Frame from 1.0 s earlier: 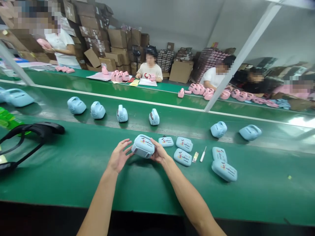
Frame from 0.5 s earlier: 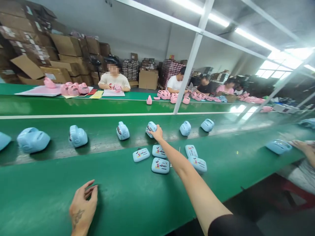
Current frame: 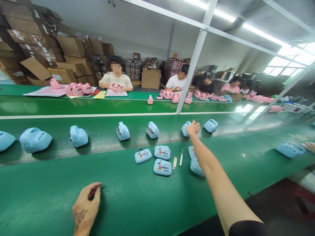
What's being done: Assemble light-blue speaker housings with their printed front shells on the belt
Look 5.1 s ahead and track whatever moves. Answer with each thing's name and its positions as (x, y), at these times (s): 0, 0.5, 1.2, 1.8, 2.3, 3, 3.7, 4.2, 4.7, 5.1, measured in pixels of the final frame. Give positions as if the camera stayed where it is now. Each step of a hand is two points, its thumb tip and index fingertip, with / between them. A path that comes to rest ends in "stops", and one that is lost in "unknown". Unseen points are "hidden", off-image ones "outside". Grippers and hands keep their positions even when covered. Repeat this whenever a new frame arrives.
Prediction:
light-blue speaker housing with handle: (187, 129) (162, 153) (102, 196) (92, 207) (88, 206) (94, 188) (94, 187) (95, 185) (98, 204) (97, 204)
light-blue printed front shell: (163, 167) (163, 167) (163, 166) (110, 191) (105, 191) (94, 186) (90, 190) (94, 186) (114, 195) (113, 193)
left hand: (98, 188)/(99, 186) (130, 188)/(128, 170) (84, 198)/(95, 188) (98, 194)/(95, 185) (98, 192)/(94, 183) (86, 183)/(100, 171) (83, 189)/(95, 173) (90, 185)/(94, 177) (110, 191)/(101, 182) (109, 189)/(102, 182)
right hand: (186, 127)/(189, 121) (163, 149)/(162, 143) (166, 176)/(159, 162) (107, 201)/(108, 179) (107, 196)/(108, 176) (126, 178)/(123, 169) (124, 183)/(119, 182) (123, 183)/(123, 168) (112, 224)/(104, 184) (115, 218)/(102, 185)

